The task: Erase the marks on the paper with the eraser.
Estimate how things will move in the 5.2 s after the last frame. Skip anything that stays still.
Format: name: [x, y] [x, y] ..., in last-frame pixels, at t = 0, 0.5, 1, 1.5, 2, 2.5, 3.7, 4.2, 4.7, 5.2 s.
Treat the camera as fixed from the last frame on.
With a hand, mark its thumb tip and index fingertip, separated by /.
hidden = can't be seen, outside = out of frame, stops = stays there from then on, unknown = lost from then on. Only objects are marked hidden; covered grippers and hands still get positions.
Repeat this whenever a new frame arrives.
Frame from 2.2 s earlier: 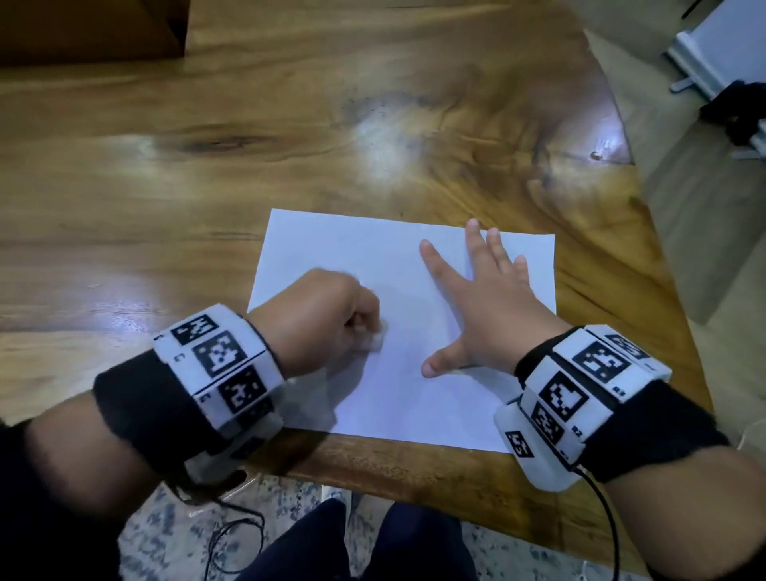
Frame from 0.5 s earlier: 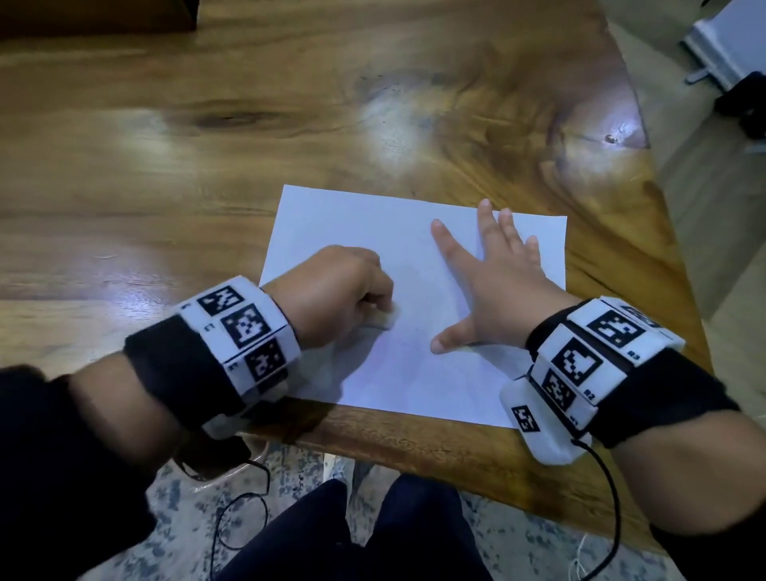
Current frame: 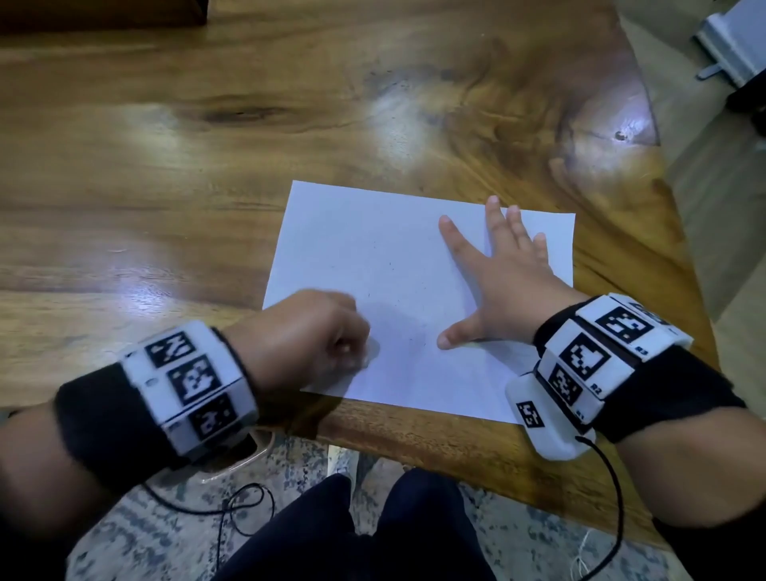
small white eraser: [361, 358] [360, 331] [398, 316] [414, 353] [398, 378] [405, 356] [383, 340] [372, 383] [400, 317] [404, 333]
white sheet of paper: [419, 297] [419, 297] [419, 297] [419, 297] [419, 297] [419, 297] [369, 301] stops
left hand: [370, 363]/[350, 368] [354, 328]/[356, 327] [395, 319]/[393, 324] [395, 352]/[392, 347] [411, 370]/[402, 376] [413, 350]/[420, 333] [380, 351]/[367, 358] [359, 359]/[357, 351] [404, 315]/[394, 318] [409, 327]/[394, 336]
right hand: [432, 349]/[443, 216] [430, 348]/[443, 215] [430, 348]/[443, 215] [429, 348]/[442, 216] [430, 348]/[443, 216] [429, 349]/[450, 213] [415, 363]/[440, 228] stops

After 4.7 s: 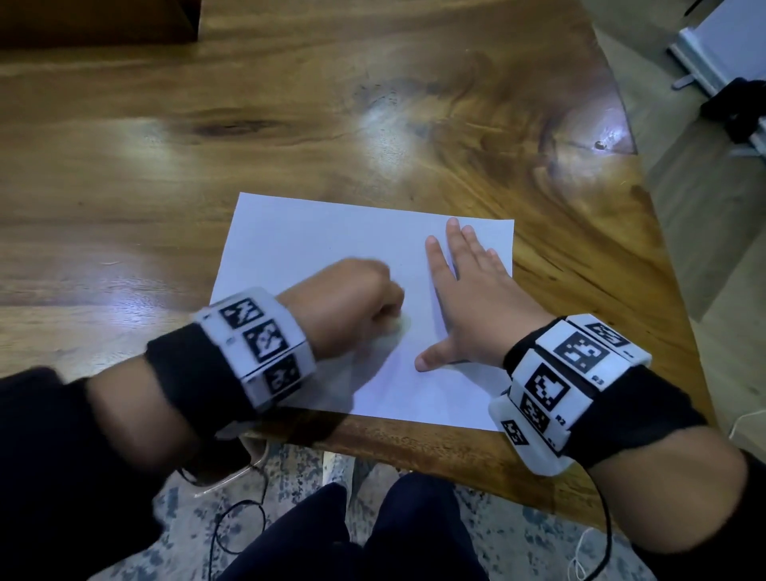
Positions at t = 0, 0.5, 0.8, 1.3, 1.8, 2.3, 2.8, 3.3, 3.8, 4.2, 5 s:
small white eraser: [394, 323] [398, 339] [394, 335] [386, 365] [412, 357] [413, 395] [425, 325] [413, 348] [428, 368] [417, 346] [421, 322]
left hand: [398, 321]/[388, 324] [403, 333]/[388, 342] [398, 334]/[386, 342] [384, 350]/[370, 364] [415, 357]/[392, 369] [417, 375]/[401, 372] [428, 320]/[422, 326] [417, 345]/[400, 353] [424, 364]/[420, 368] [423, 335]/[411, 335] [427, 317]/[424, 318]
right hand: [409, 367]/[431, 234] [408, 366]/[432, 234] [408, 367]/[432, 235] [408, 369]/[432, 236] [434, 388]/[432, 236] stops

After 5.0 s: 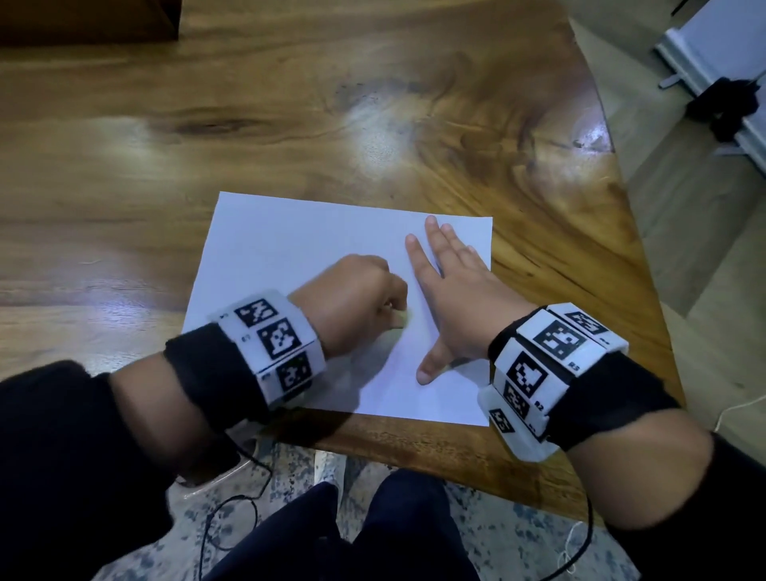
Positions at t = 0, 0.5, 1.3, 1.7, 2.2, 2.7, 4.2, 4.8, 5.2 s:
small white eraser: [400, 319] [382, 309] [352, 293] [337, 316] [388, 274] [384, 245] [345, 279] [347, 237] [364, 273]
white sheet of paper: [341, 305] [339, 307] [340, 306] [335, 322] stops
left hand: [405, 314]/[404, 314] [418, 380]/[398, 394] [352, 279]/[360, 271] [315, 312]/[336, 303] [395, 262]/[389, 255] [390, 241]/[383, 233] [346, 277]/[341, 276] [351, 238]/[343, 236] [367, 271]/[357, 266]
right hand: [412, 384]/[411, 233] [414, 384]/[412, 232] [406, 350]/[407, 224] [398, 366]/[412, 235] [399, 366]/[397, 232] [399, 366]/[400, 231] [400, 365]/[386, 235] stops

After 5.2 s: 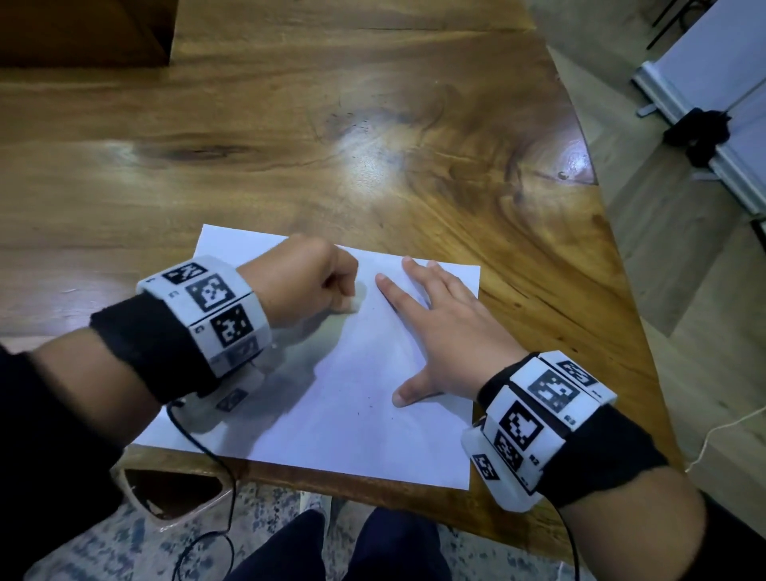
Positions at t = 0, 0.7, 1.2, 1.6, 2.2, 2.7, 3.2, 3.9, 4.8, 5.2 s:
small white eraser: [352, 303] [369, 336] [378, 323] [384, 304] [367, 362] [353, 368] [352, 369] [406, 295] [396, 315] [409, 352]
left hand: [356, 301]/[345, 297] [370, 333]/[363, 327] [378, 314]/[378, 313] [389, 306]/[386, 298] [368, 360]/[362, 359] [349, 356]/[347, 361] [340, 366]/[344, 371] [410, 297]/[407, 291] [393, 314]/[390, 313] [401, 348]/[396, 353]
right hand: [388, 398]/[375, 265] [387, 402]/[402, 257] [386, 403]/[401, 255] [386, 403]/[401, 256] [388, 404]/[402, 257] [385, 404]/[402, 258] [391, 402]/[405, 260] [405, 404]/[430, 264] stops

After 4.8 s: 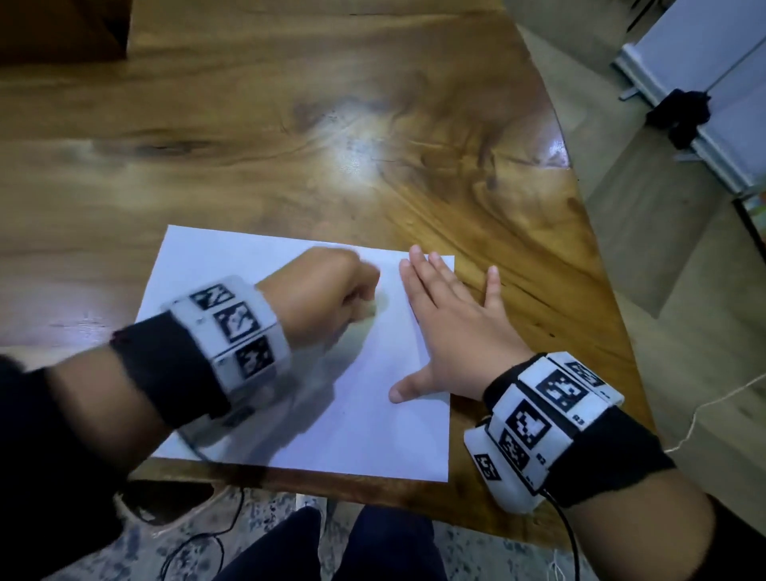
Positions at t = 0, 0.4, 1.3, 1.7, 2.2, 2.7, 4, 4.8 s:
small white eraser: [369, 308] [382, 345] [405, 287] [411, 293] [404, 381] [400, 360] [412, 322] [400, 377]
left hand: [366, 307]/[362, 307] [375, 342]/[368, 347] [410, 286]/[406, 280] [412, 289]/[409, 287] [399, 377]/[389, 383] [399, 345]/[400, 346] [415, 319]/[414, 319] [408, 365]/[402, 360]
right hand: [382, 399]/[405, 258] [383, 399]/[404, 258] [398, 410]/[430, 267] [401, 416]/[431, 269] [401, 413]/[429, 269] [400, 416]/[428, 270] [400, 413]/[430, 271] [403, 426]/[429, 274]

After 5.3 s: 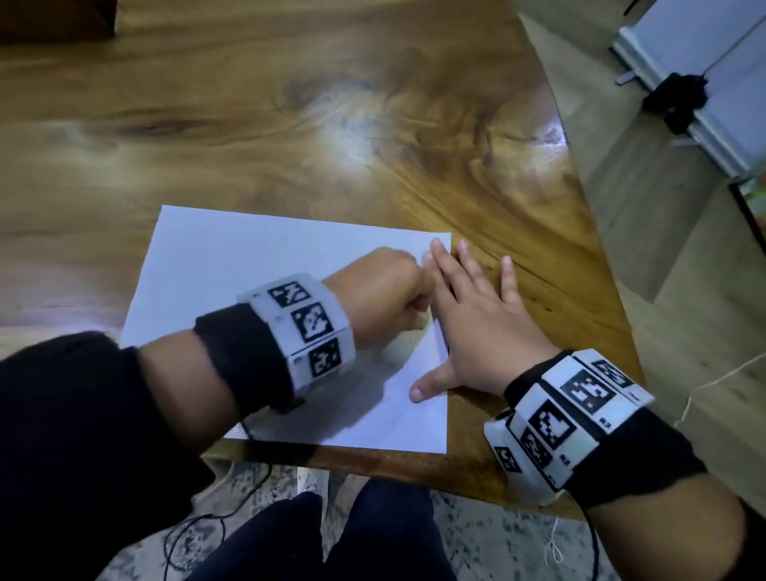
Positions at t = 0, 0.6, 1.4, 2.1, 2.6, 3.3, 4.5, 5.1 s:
small white eraser: [423, 317] [401, 362] [381, 324] [401, 337] [383, 383] [423, 287] [411, 357] hidden
left hand: [425, 315]/[421, 313] [401, 357]/[393, 359] [382, 322]/[378, 317] [406, 330]/[400, 325] [387, 371]/[383, 370] [431, 284]/[429, 277] [415, 360]/[410, 352] [366, 394]/[362, 400]
right hand: [401, 399]/[426, 248] [407, 417]/[428, 250] [388, 405]/[422, 263] [390, 409]/[421, 263] [409, 406]/[428, 258] [422, 406]/[434, 254] stops

